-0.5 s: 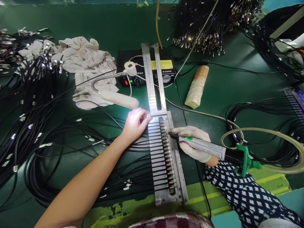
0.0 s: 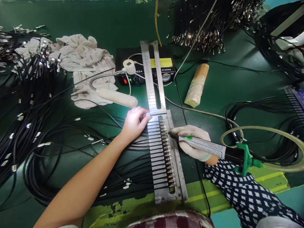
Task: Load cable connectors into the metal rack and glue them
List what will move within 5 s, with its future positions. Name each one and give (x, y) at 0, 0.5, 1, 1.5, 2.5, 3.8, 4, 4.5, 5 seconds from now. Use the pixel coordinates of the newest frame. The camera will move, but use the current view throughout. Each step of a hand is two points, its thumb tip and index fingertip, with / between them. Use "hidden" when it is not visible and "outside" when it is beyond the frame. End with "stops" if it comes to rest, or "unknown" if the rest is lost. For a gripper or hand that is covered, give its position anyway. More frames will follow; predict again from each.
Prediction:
glue dispenser syringe with green cap: (211, 148) (211, 148) (217, 152) (212, 152) (214, 152) (217, 158) (216, 158) (216, 157) (221, 167)
right hand: (179, 141)/(178, 137) (178, 141)/(179, 136) (180, 143)/(181, 137) (178, 144)/(178, 140) (179, 145)/(179, 140) (180, 152)/(179, 145) (180, 151)/(180, 146) (180, 149)/(180, 144) (182, 155)/(182, 149)

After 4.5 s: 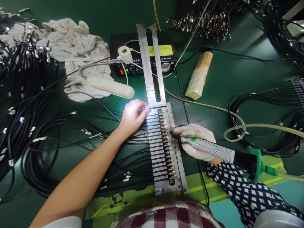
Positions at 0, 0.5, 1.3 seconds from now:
glue dispenser syringe with green cap: (219, 151) (224, 161) (221, 159)
right hand: (181, 142)/(181, 138) (183, 149)/(183, 143) (182, 151)/(181, 144)

